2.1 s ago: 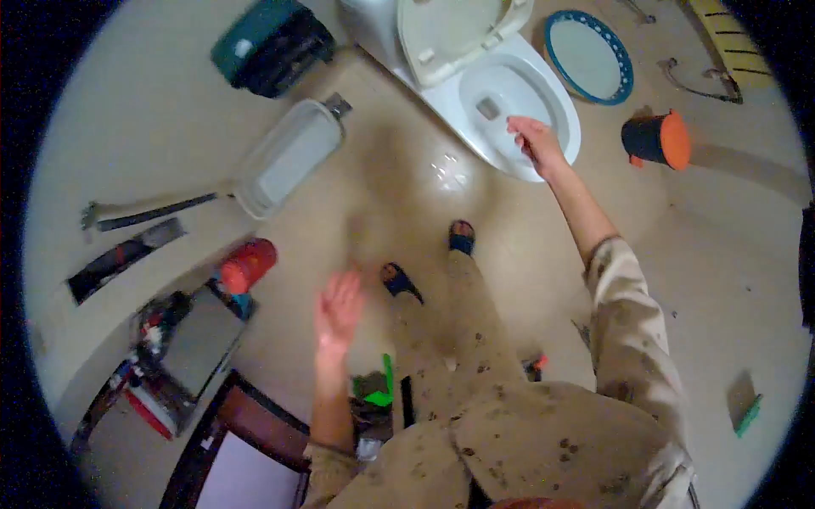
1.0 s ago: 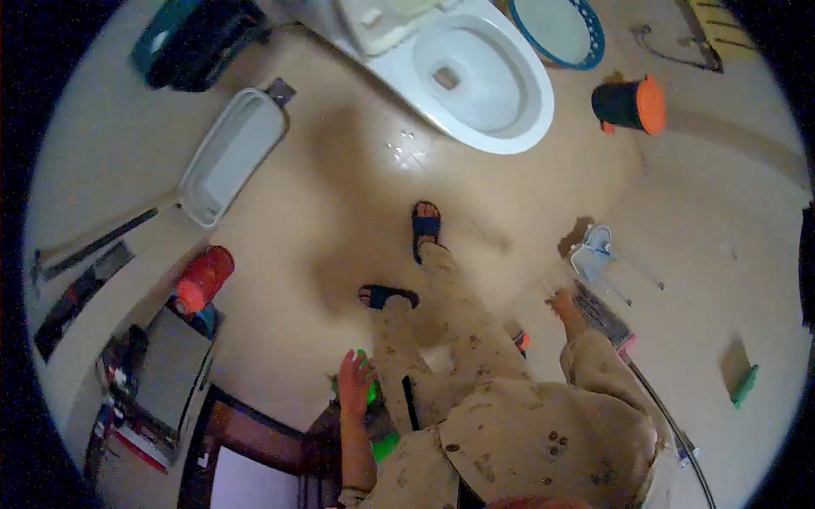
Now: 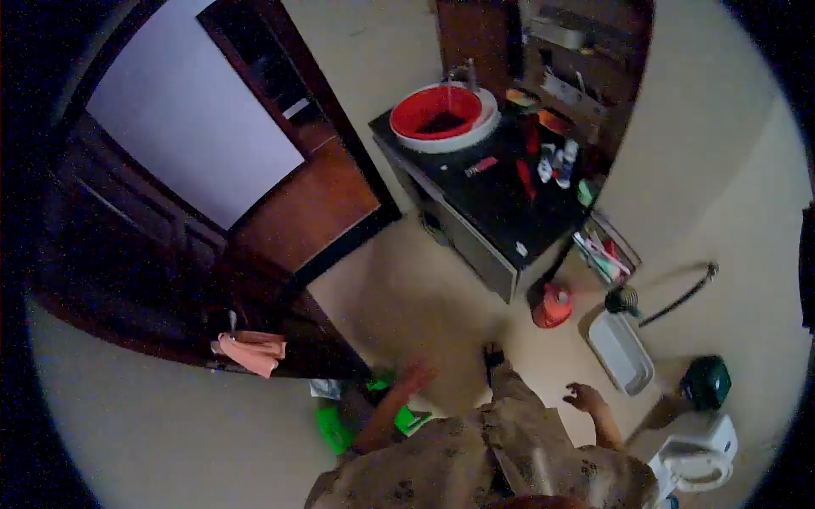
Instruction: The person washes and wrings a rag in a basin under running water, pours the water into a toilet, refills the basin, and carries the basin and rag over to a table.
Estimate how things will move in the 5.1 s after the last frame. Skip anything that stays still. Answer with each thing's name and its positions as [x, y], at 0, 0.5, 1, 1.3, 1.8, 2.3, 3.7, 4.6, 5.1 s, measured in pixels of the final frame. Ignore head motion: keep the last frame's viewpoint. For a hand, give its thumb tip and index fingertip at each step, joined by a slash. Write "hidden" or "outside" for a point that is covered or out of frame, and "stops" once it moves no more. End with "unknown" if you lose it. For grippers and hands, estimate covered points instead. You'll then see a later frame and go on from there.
dark purple rag: [441, 123] [441, 123] [441, 123] [441, 123] [450, 133] [453, 119] [456, 127] [455, 114] [448, 115]
metal faucet lever: [466, 65] [466, 65] [466, 65] [462, 77] [482, 75] stops
left hand: [419, 367]/[424, 364] [342, 329]/[345, 327] [336, 168]/[340, 171] [391, 140]/[396, 140] [443, 120]/[446, 122] [447, 120]/[454, 121] [452, 115]/[455, 121] [453, 107]/[460, 114] [449, 98]/[453, 100]
right hand: [563, 399]/[568, 386] [427, 158]/[425, 140] [448, 66]/[456, 52] [454, 81]/[456, 67] [447, 139]/[451, 128] [442, 115]/[452, 111] [455, 122]/[461, 122] [451, 106]/[460, 106] [454, 111]/[457, 114]

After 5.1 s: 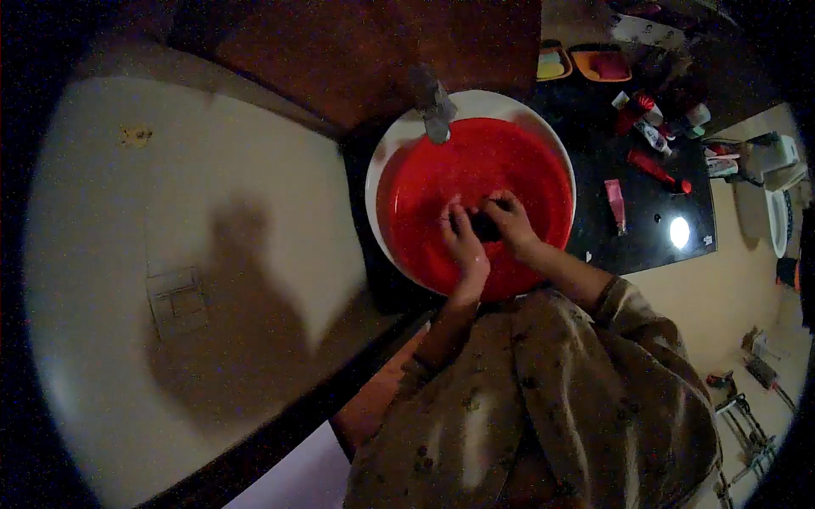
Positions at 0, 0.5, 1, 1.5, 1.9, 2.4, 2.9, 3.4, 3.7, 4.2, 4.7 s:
red plastic basin: [474, 205] [474, 205] [474, 205] [474, 205] [474, 205] [477, 211] [516, 241] [493, 291] [446, 316] [451, 336] [415, 258]
dark purple rag: [483, 225] [463, 216] [491, 244] [475, 240] [417, 286] [444, 301] [481, 398] [444, 422] [451, 421] [480, 444] [360, 362]
left hand: [465, 207]/[463, 196] [488, 180]/[506, 169] [508, 215]/[516, 213] [468, 237]/[468, 230] [404, 291]/[405, 269] [419, 298]/[420, 275] [460, 407]/[464, 380] [425, 429]/[429, 411] [448, 433]/[450, 421] [475, 459]/[472, 447] [344, 369]/[347, 358]
right hand: [481, 209]/[481, 203] [460, 258]/[443, 253] [493, 279]/[484, 276] [493, 228]/[497, 209] [533, 196]/[521, 181] [524, 140]/[522, 121] [573, 183]/[553, 167] [510, 249]/[502, 240] [426, 255]/[423, 253] [432, 282]/[425, 276] [420, 205]/[420, 196]

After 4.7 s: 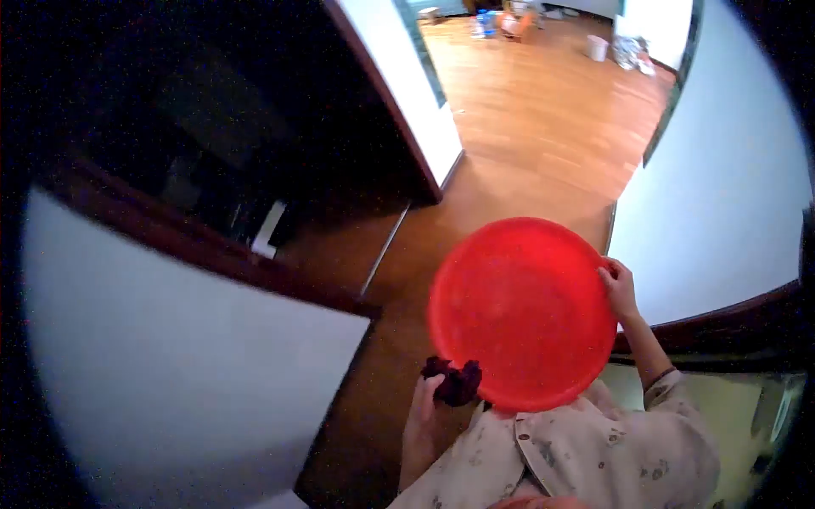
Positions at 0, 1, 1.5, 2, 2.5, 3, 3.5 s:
red plastic basin: [523, 313] [584, 94] [624, 67] [666, 62] [704, 74] [724, 86] [728, 92]
dark purple rag: [453, 380] [538, 65] [591, 38] [644, 32] [686, 47] [710, 62] [717, 72]
left hand: [436, 379]/[443, 369] [534, 58]/[539, 64] [589, 33]/[592, 38] [643, 29]/[645, 33] [685, 44]/[686, 48] [710, 60]/[711, 63] [717, 69]/[716, 72]
right hand: [600, 270]/[600, 263] [626, 91]/[629, 92] [656, 65]/[657, 67] [689, 68]/[692, 70] [725, 80]/[725, 82] [741, 92]/[742, 95] [746, 97]/[747, 99]

